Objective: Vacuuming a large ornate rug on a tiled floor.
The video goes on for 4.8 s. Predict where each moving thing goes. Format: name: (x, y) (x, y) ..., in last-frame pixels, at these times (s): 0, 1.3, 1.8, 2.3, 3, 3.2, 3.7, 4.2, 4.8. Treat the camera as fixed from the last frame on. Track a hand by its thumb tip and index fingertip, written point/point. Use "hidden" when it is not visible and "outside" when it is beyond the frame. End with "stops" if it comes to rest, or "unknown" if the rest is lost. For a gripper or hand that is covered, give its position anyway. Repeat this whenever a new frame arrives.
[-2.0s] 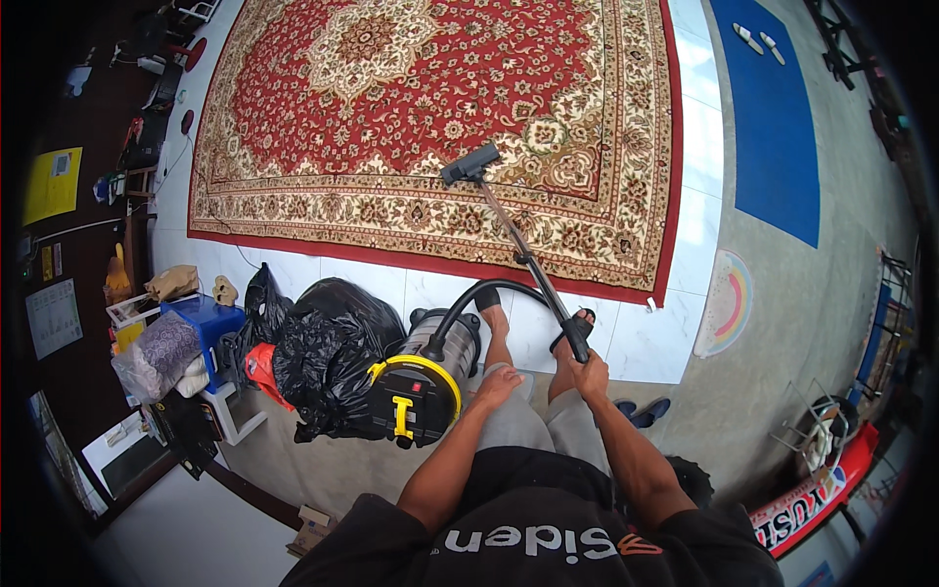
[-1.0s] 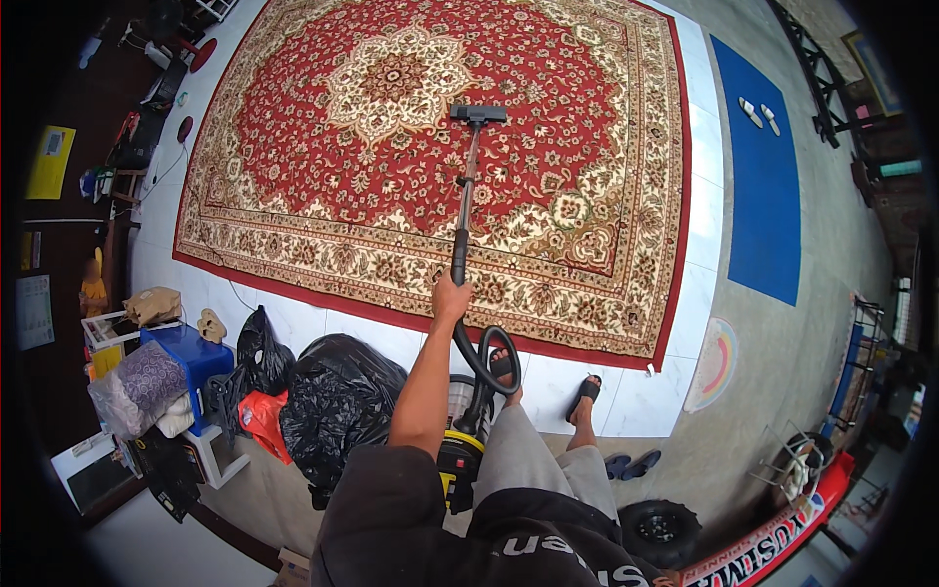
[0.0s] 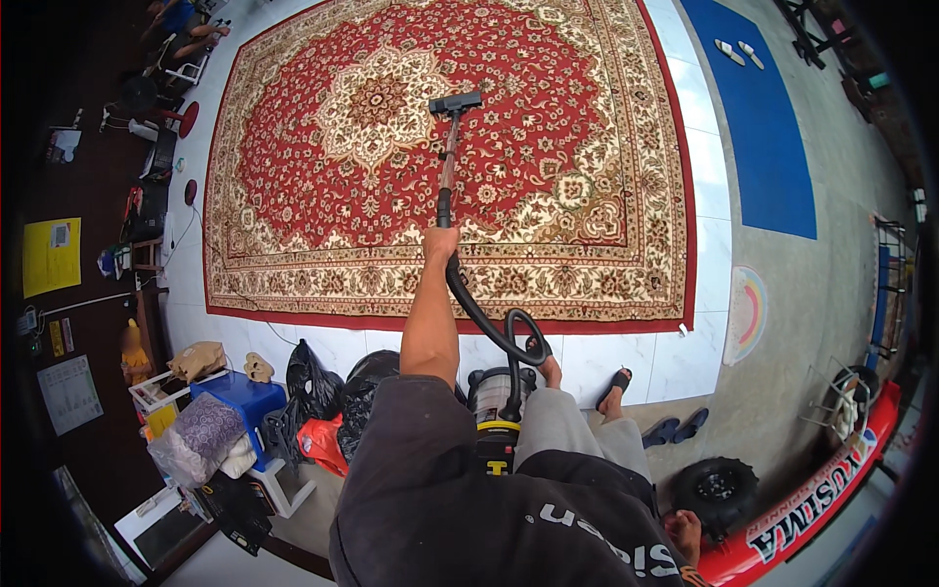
vacuum wand with floor nozzle and hose: (449, 161) (462, 313) (408, 168) (477, 343) (426, 226) (448, 294) (408, 230) (440, 289) (454, 238)
left hand: (453, 235)/(454, 241) (488, 419)/(483, 419) (424, 228)/(426, 232) (499, 449)/(498, 454) (452, 290)/(457, 296) (480, 381)/(481, 383) (444, 293)/(446, 298) (477, 377)/(479, 381) (483, 331)/(483, 335)
right hand: (680, 513)/(678, 514) (686, 493)/(685, 494) (707, 500)/(706, 499) (690, 481)/(689, 480) (720, 470)/(718, 470) (711, 477)/(710, 477) (724, 469)/(722, 469) (689, 496)/(689, 496) (703, 474)/(701, 472)

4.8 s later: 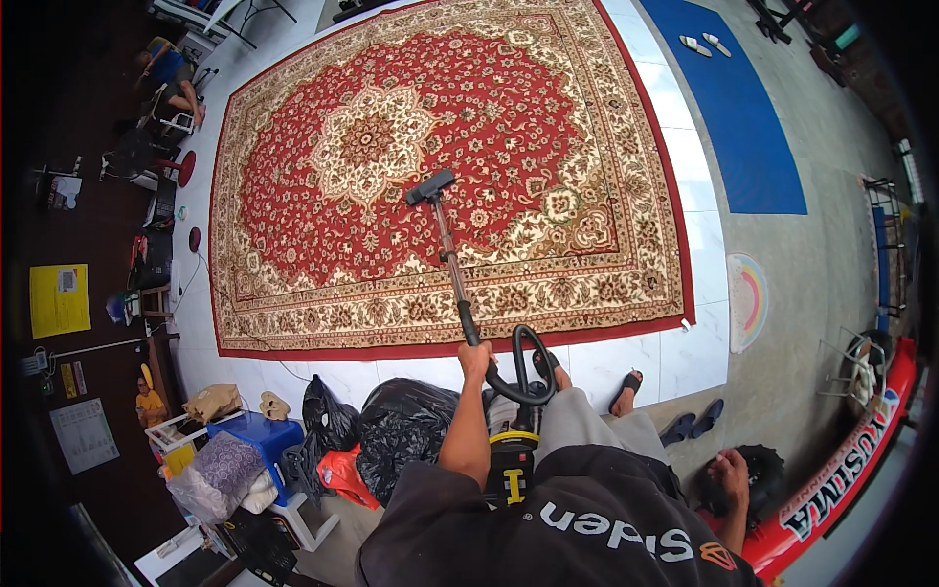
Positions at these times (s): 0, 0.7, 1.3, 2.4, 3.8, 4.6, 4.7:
vacuum wand with floor nozzle and hose: (452, 260) (508, 346) (470, 174) (507, 198) (563, 353) (570, 179) (560, 204)
left hand: (488, 345)/(488, 348) (521, 458)/(521, 459) (479, 237)/(476, 238) (510, 275)/(508, 276) (566, 462)/(563, 467) (578, 241)/(572, 240) (566, 281)/(563, 281)
right hand: (720, 458)/(719, 457) (704, 478)/(702, 479) (710, 479)/(708, 479) (688, 503)/(684, 502) (720, 498)/(715, 497) (725, 498)/(722, 499) (714, 510)/(712, 513)

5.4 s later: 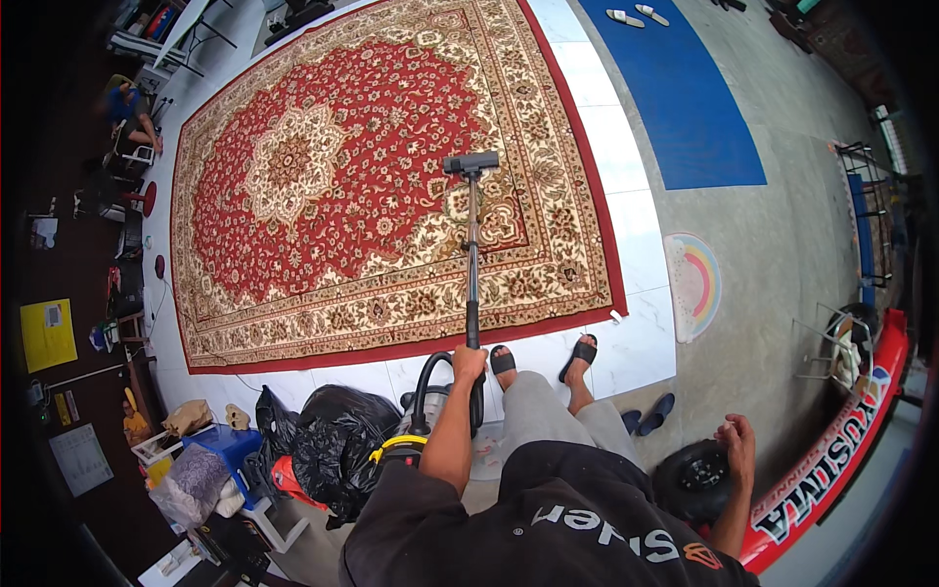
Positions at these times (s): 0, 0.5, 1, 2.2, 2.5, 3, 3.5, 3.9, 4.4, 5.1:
vacuum wand with floor nozzle and hose: (472, 252) (474, 249) (494, 285) (538, 286) (524, 169) (548, 315) (560, 131) (598, 292) (594, 178) (619, 303)
left hand: (482, 353)/(483, 360) (487, 347)/(488, 351) (501, 395)/(501, 399) (546, 397)/(543, 403) (535, 233)/(534, 235) (563, 434)/(559, 439) (585, 198)/(583, 201) (633, 410)/(629, 416) (614, 273)/(612, 280) (649, 417)/(644, 424)
right hand: (727, 425)/(725, 420) (664, 518)/(663, 517) (759, 399)/(755, 397) (739, 397)/(734, 391) (717, 427)/(716, 422) (719, 445)/(716, 445) (836, 274)/(832, 273) (787, 375)/(784, 379) (813, 269)/(807, 270) (780, 394)/(775, 397)

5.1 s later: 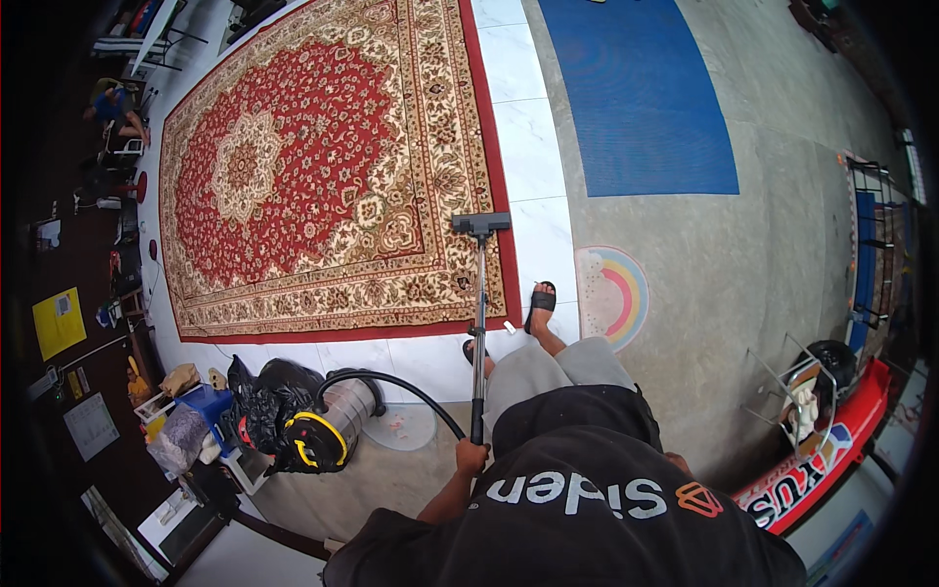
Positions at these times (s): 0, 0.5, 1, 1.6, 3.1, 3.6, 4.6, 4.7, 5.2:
vacuum wand with floor nozzle and hose: (480, 330) (473, 207) (500, 355) (507, 349) (502, 391) (418, 219) (474, 408) (476, 399) (392, 259)
left hand: (485, 445)/(482, 449) (493, 291)/(492, 295) (516, 447)/(512, 451) (533, 439)/(528, 441) (539, 480)/(533, 479) (458, 294)/(463, 299) (512, 492)/(510, 494) (518, 485)/(517, 487) (438, 328)/(442, 332)
right hand: (661, 457)/(658, 455) (723, 338)/(721, 332) (681, 429)/(680, 429) (684, 377)/(684, 373) (681, 354)/(682, 352) (723, 312)/(722, 309) (655, 342)/(657, 338) (660, 343)/(661, 341) (715, 316)/(716, 313)

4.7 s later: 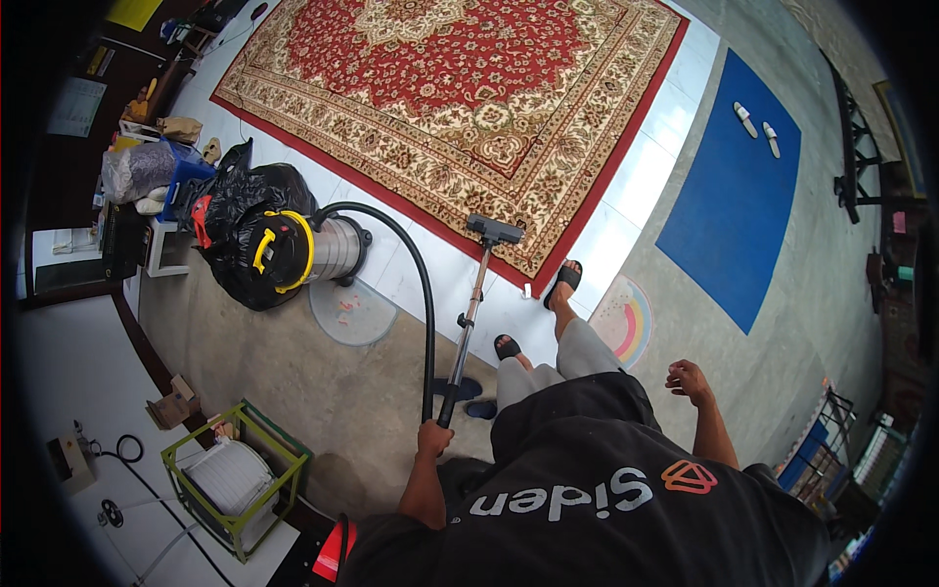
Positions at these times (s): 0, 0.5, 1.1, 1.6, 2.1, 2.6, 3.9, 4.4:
vacuum wand with floor nozzle and hose: (469, 321) (518, 149) (455, 287) (457, 329) (457, 230) (475, 301) (481, 210) (490, 224)
left hand: (447, 433)/(442, 435) (506, 228)/(505, 235) (431, 397)/(425, 397) (462, 441)/(456, 441) (498, 314)/(500, 320) (521, 404)/(515, 406) (383, 293)/(379, 286) (290, 267)/(275, 262)
right hand: (673, 369)/(670, 370) (723, 373)/(721, 375) (673, 391)/(671, 393) (678, 345)/(676, 346) (714, 313)/(714, 315) (710, 292)/(709, 292) (578, 266)/(577, 253) (588, 290)/(593, 273)

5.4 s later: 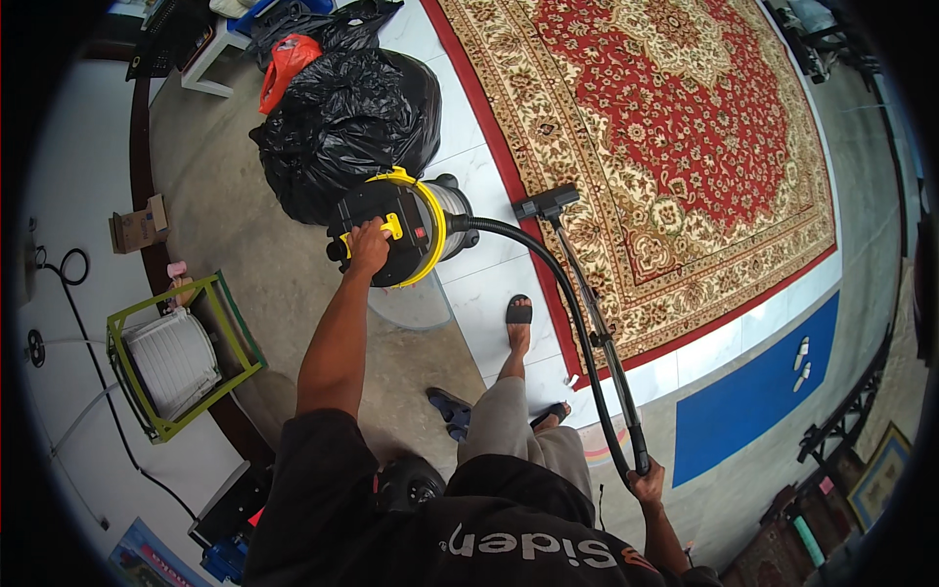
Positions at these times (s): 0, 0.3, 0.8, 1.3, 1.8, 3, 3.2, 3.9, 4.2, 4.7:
vacuum wand with floor nozzle and hose: (602, 336) (557, 233) (551, 248) (535, 161) (582, 349) (530, 149) (554, 218) (505, 105) (556, 253) (578, 364)
black, yellow and steel vacuum canister: (402, 229) (401, 231) (394, 232) (403, 225) (411, 233) (427, 236) (427, 236) (424, 242) (417, 241) (427, 237)
left hand: (386, 235)/(381, 230) (389, 237)/(384, 230) (387, 238)/(382, 231) (392, 230)/(387, 222) (401, 234)/(394, 229) (428, 244)/(425, 237) (424, 250)/(423, 239) (428, 252)/(428, 245) (419, 255)/(419, 245) (422, 240)/(420, 231)
right hand: (632, 473)/(639, 470) (599, 352)/(605, 348) (592, 371)/(596, 374) (567, 274)/(572, 281) (603, 463)/(608, 457) (566, 251)/(570, 262) (590, 339)/(594, 345) (541, 184)/(546, 194) (590, 380)/(594, 381) (584, 479)/(588, 478)

